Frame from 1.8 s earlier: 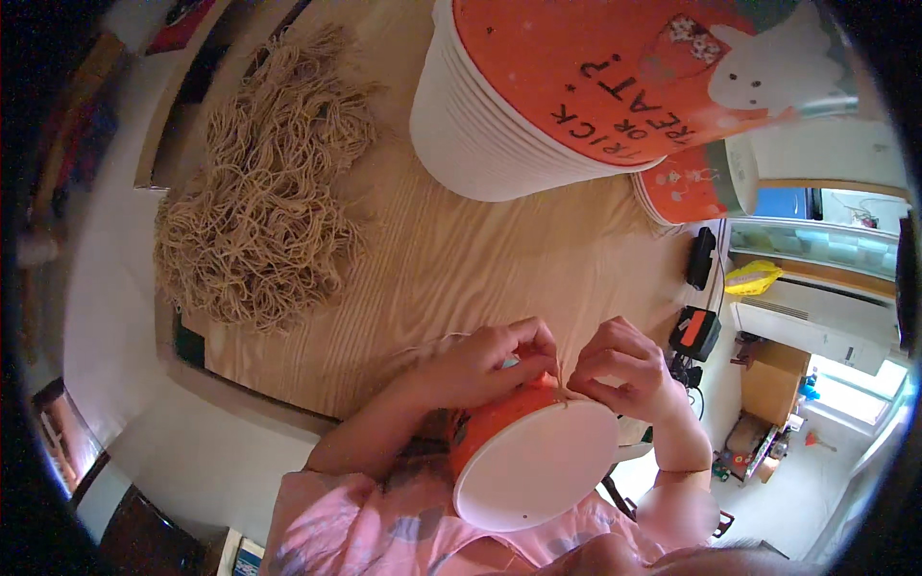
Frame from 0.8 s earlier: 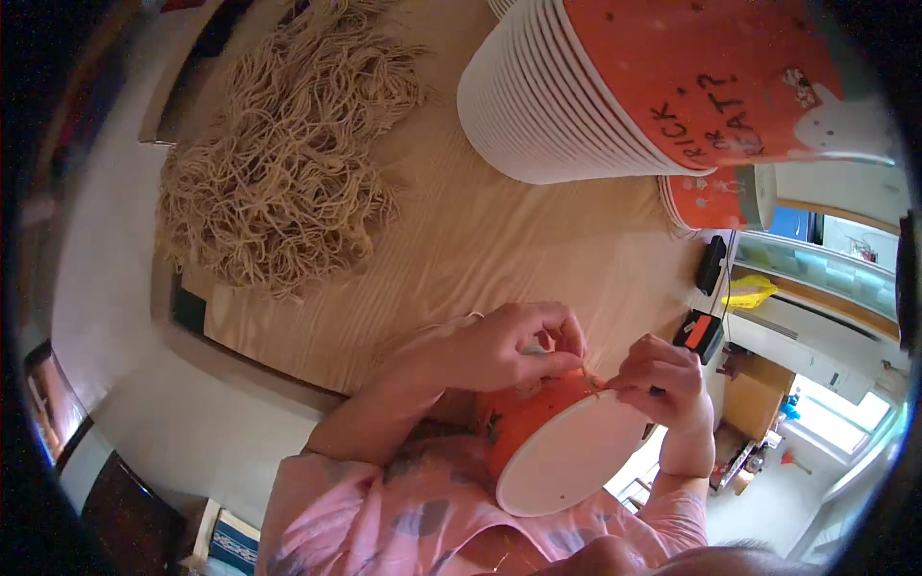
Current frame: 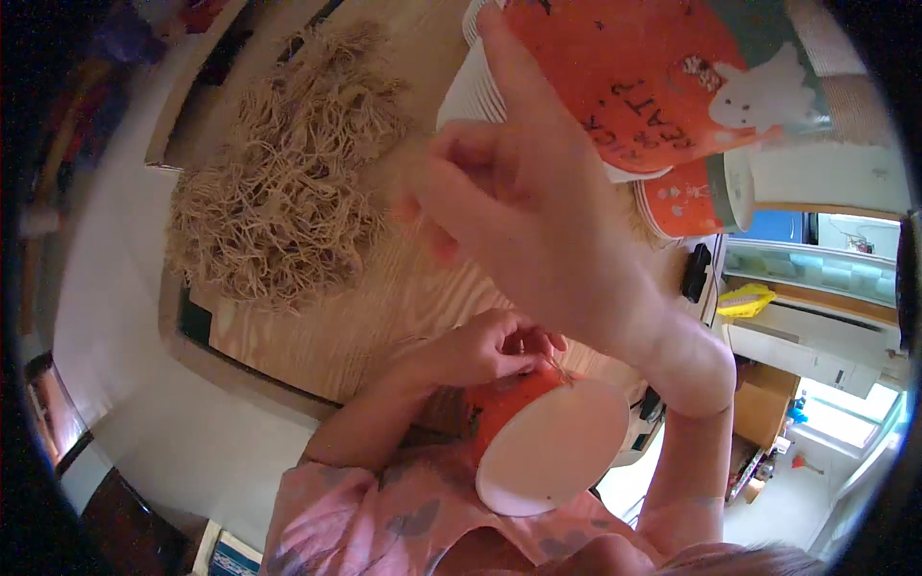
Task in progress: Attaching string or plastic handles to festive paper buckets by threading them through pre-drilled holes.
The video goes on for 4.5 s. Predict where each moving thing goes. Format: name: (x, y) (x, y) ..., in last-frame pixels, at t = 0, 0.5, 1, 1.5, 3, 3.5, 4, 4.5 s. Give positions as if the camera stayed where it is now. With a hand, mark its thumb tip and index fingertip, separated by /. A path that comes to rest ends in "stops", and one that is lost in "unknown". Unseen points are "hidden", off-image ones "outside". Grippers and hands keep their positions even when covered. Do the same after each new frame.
orange Halloween paper bucket: (545, 438) (543, 433) (542, 434) (537, 437) (526, 441) (529, 440) (527, 442) (522, 447)
left hand: (542, 364)/(555, 350) (541, 358)/(548, 343) (542, 350)/(540, 342) (539, 349)/(538, 344) (550, 352)/(555, 345) (551, 350)/(551, 346) (542, 347)/(537, 344) (549, 364)/(543, 358)

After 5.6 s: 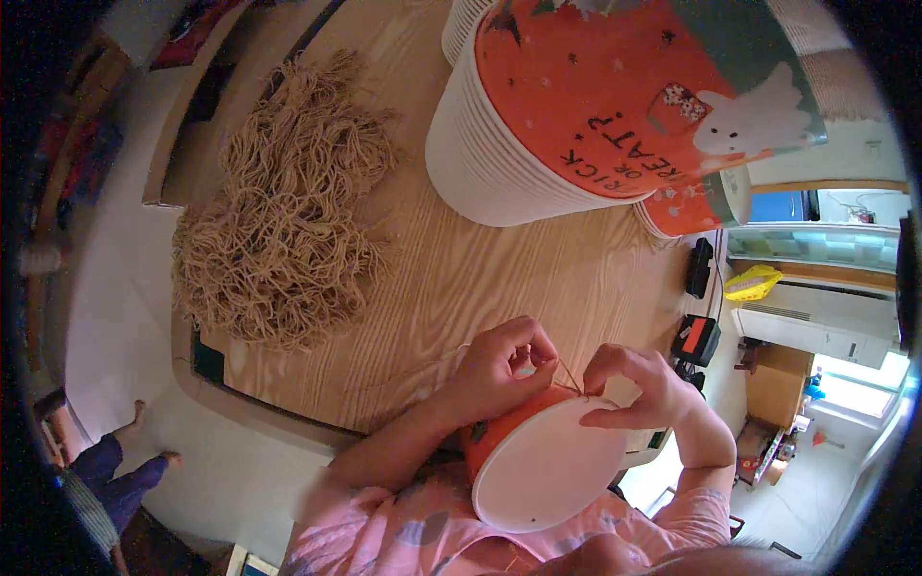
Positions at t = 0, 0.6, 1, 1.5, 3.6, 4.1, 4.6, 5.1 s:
orange Halloween paper bucket: (543, 456) (573, 450) (569, 432) (604, 366) (588, 459) stops
piece of tan twine: (566, 372) (567, 390) (571, 354) (533, 337) (536, 392) (531, 386) (568, 441) (569, 430)
left hand: (550, 368)/(543, 360) (560, 405)/(572, 389) (540, 365)/(542, 350) (468, 356)/(468, 347) (535, 401)/(533, 392) (517, 393)/(524, 382) (551, 435)/(559, 419) (566, 437)/(546, 439)
right hand: (587, 412)/(589, 392) (591, 413)/(587, 401) (627, 383)/(602, 369) (669, 368)/(680, 330) (802, 519)/(818, 499) (572, 416)/(567, 414) (575, 448)/(572, 447) (572, 442)/(563, 438)

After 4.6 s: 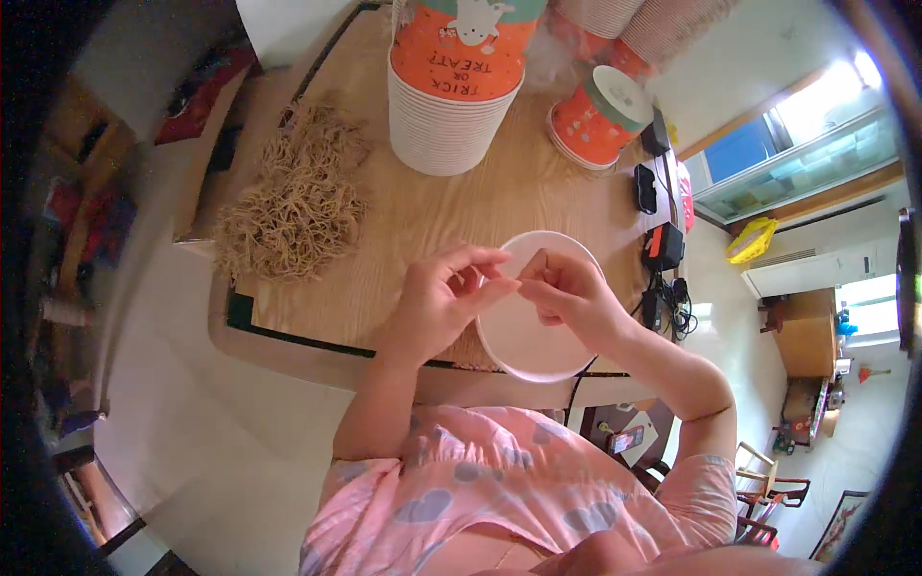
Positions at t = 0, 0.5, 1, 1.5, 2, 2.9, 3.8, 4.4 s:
orange Halloween paper bucket: (540, 307) (540, 307) (540, 307) (543, 306) (542, 306) (567, 290) (555, 295) (543, 304)
piece of tan twine: (514, 281) (511, 269) (509, 276) (508, 274) (504, 266) (562, 322) (545, 314) (558, 324)
left hand: (496, 275)/(499, 260) (507, 272)/(493, 279) (503, 277)/(494, 275) (474, 252)/(487, 239) (482, 261)/(496, 245) (500, 243)/(505, 247) (503, 238)/(505, 241) (517, 218)/(514, 219)
right hand: (522, 285)/(524, 293) (517, 281)/(513, 286) (516, 281)/(516, 283) (510, 269)/(510, 273) (509, 269)/(509, 271) (472, 356)/(450, 338) (558, 181)/(547, 155) (560, 262)/(561, 250)

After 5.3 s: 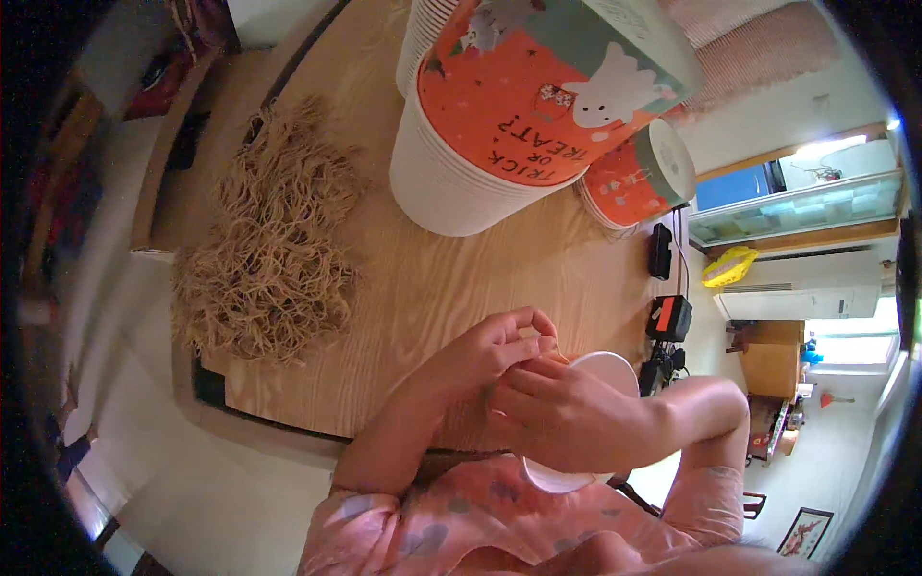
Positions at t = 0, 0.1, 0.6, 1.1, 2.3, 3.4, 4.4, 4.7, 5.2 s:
orange Halloween paper bucket: (571, 422) (568, 420) (563, 420) (557, 424) (543, 427) (545, 425) (556, 422) stops
piece of tan twine: (558, 353) (551, 351) (535, 364) (526, 400) (529, 371) (547, 358) (535, 392) (553, 361) (515, 424)
left hand: (549, 338)/(549, 341) (546, 339)/(547, 342) (549, 334)/(554, 342) (554, 360)/(552, 350) (552, 359)/(553, 361) (543, 369)/(545, 360) (556, 358)/(555, 345) (558, 361)/(553, 351) (554, 343)/(557, 344)
right hand: (525, 442)/(506, 424) (507, 428)/(490, 414) (582, 334)/(579, 331) (562, 343)/(563, 340) (568, 312)/(567, 331) (558, 336)/(553, 336) (573, 348)/(571, 341) (573, 354)/(574, 347) (567, 356)/(576, 349)

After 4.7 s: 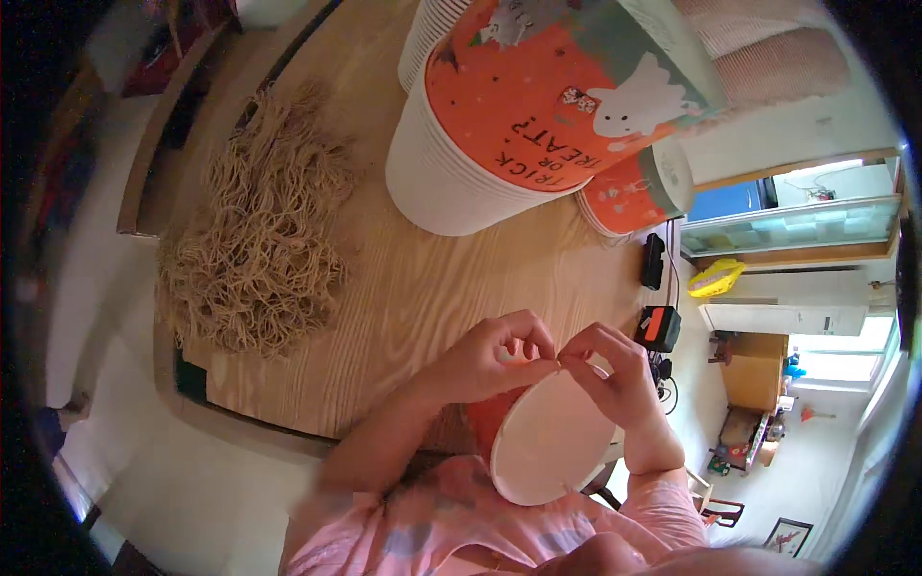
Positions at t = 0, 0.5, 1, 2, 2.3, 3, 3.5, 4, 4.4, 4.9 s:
piece of tan twine: (547, 367) (506, 430) stops
left hand: (553, 368)/(548, 358) (550, 349)/(551, 350) (544, 349)/(548, 350) (541, 352)/(547, 346) (542, 353)/(544, 348) (546, 359)/(544, 349) stops
right hand: (568, 361)/(569, 355) (562, 363)/(572, 357) (562, 370)/(567, 357) (559, 359)/(564, 353) (559, 358)/(565, 352) (562, 352)/(558, 345) (562, 346)/(560, 335) (569, 353)/(562, 331) (564, 355)/(558, 342) (562, 353)/(559, 346)

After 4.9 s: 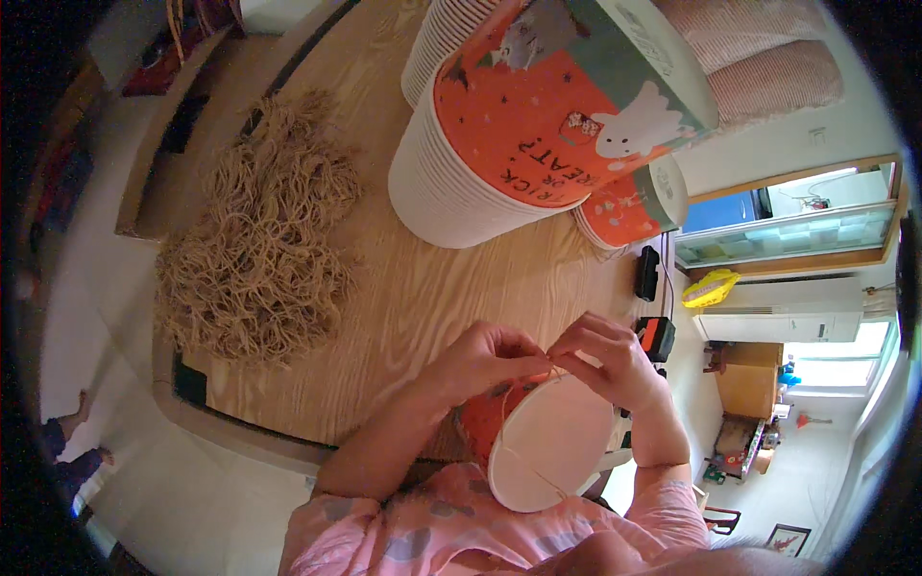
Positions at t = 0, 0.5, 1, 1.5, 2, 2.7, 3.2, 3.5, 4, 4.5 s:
left hand: (546, 367)/(548, 365) (541, 362)/(540, 360) (543, 363)/(541, 359) (539, 367)/(543, 360) (546, 370)/(550, 360) (540, 359)/(540, 362) stops
right hand: (559, 361)/(557, 355) (566, 355)/(562, 332) (565, 351)/(561, 338) (561, 345)/(562, 339) (566, 360)/(564, 356) (558, 372)/(567, 365) (555, 373)/(561, 363) (559, 379)/(559, 360) (560, 382)/(558, 358) (574, 355)/(567, 343)

